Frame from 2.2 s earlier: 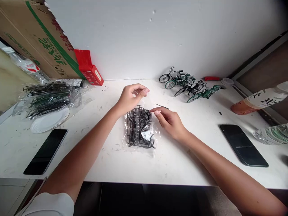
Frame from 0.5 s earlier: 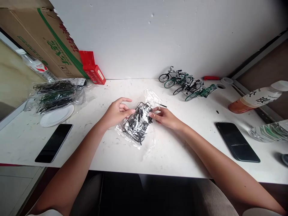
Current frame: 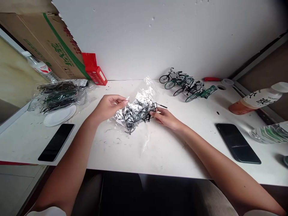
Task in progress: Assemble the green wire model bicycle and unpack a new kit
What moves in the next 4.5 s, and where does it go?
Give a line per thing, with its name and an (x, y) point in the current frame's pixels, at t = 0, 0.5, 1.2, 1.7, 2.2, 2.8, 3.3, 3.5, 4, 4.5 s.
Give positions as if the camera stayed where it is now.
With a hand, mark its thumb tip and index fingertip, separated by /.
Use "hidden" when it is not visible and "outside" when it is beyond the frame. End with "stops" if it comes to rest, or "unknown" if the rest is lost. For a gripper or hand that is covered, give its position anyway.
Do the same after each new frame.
clear plastic bag: (136, 110) (138, 110) (131, 109) (123, 110) (112, 109) (112, 96) (118, 96) (124, 92) (142, 99) (143, 98)
black bicycle parts sprues: (137, 115) (139, 115) (146, 109) (151, 104) (152, 108) (151, 109) (149, 112) stops
left hand: (131, 102)/(128, 102) (135, 103)/(135, 106) (127, 99)/(126, 102) (114, 104)/(112, 107) (109, 98)/(108, 100) (103, 90)/(103, 89) (107, 90)/(108, 91) (110, 89)/(112, 89) (138, 89)/(135, 90) (139, 111)/(138, 103)
right hand: (149, 112)/(155, 115) (147, 115)/(150, 105) (151, 109)/(152, 109) (156, 104)/(156, 105) (155, 104)/(156, 107) (155, 105)/(158, 107) (155, 107)/(161, 98) (153, 110)/(150, 104) (147, 118)/(145, 116) (149, 113)/(146, 110)

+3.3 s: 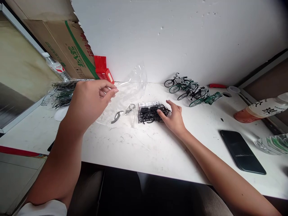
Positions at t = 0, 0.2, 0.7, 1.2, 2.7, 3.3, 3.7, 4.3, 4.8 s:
clear plastic bag: (126, 96) (132, 93) (148, 100) (149, 99) (132, 93) (117, 92) (142, 107) (139, 115) (138, 116)
left hand: (116, 90)/(117, 91) (120, 89)/(121, 89) (145, 91)/(141, 92) (144, 112)/(143, 104) (115, 87)/(119, 88) (103, 96)/(103, 98) (120, 105)/(122, 105) (117, 101)/(121, 105) (116, 114)/(119, 114)
right hand: (159, 110)/(165, 101) (157, 112)/(155, 106) (151, 118)/(149, 117) (153, 114)/(150, 111) (163, 108)/(161, 109) (164, 107)/(162, 106) (171, 106)/(160, 109) (170, 103)/(159, 112) (170, 103)/(163, 111)

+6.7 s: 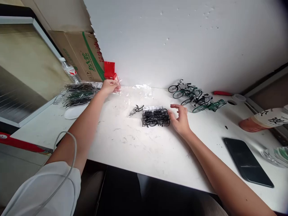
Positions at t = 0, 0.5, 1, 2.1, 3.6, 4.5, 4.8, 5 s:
black bicycle parts sprues: (156, 118) (156, 118) (156, 117) (170, 100) (165, 107) stops
white instruction sheet: (153, 108) (153, 108) (153, 108) (153, 108) (154, 115) stops
left hand: (121, 83)/(119, 84) (124, 88)/(123, 85) (139, 113)/(141, 109) (138, 110)/(140, 108) (147, 116)/(146, 111) (148, 115)/(148, 118) (149, 117)/(149, 118) (149, 119)/(149, 119)
right hand: (169, 110)/(170, 106) (157, 128)/(158, 111) (163, 121)/(158, 113) (173, 106)/(176, 113) (162, 113)/(164, 122) (163, 113)/(165, 121) stops

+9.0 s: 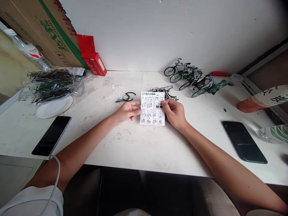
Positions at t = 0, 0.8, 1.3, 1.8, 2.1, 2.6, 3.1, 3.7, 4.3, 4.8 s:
white instruction sheet: (153, 108) (152, 108) (153, 108) (150, 110) (145, 108) (144, 106) (148, 106) (148, 104) (147, 103) (147, 100)
left hand: (144, 111)/(146, 105) (143, 105)/(145, 107) (144, 107)/(142, 107) (144, 107)/(144, 105) (142, 104)/(145, 110) (144, 104)/(141, 112) unknown
right hand: (162, 101)/(165, 110) (162, 100)/(165, 110) (163, 100)/(166, 110) (159, 105)/(160, 112) (159, 110)/(151, 112) (157, 110)/(150, 111) (163, 101)/(166, 98) (150, 113)/(160, 118) (153, 108)/(153, 112) (155, 107)/(154, 111)

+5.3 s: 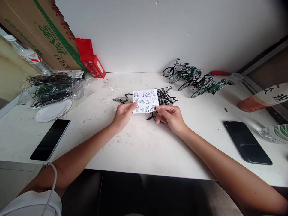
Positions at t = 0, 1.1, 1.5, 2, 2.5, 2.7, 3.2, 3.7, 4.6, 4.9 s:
left hand: (138, 102)/(140, 108) (137, 103)/(140, 106) (137, 107)/(134, 116) (135, 110)/(129, 120) (135, 109)/(130, 119) (135, 110)/(126, 121) (135, 111)/(123, 122) (135, 111)/(124, 122) (136, 105)/(129, 116) (135, 105)/(129, 116)
right hand: (157, 106)/(155, 114) (161, 105)/(159, 120) (158, 114)/(157, 125) (159, 113)/(156, 122) (158, 113)/(156, 122) (158, 113)/(156, 122) (158, 113)/(156, 121) (157, 113)/(156, 122) (157, 114)/(155, 123) (156, 113)/(153, 120)

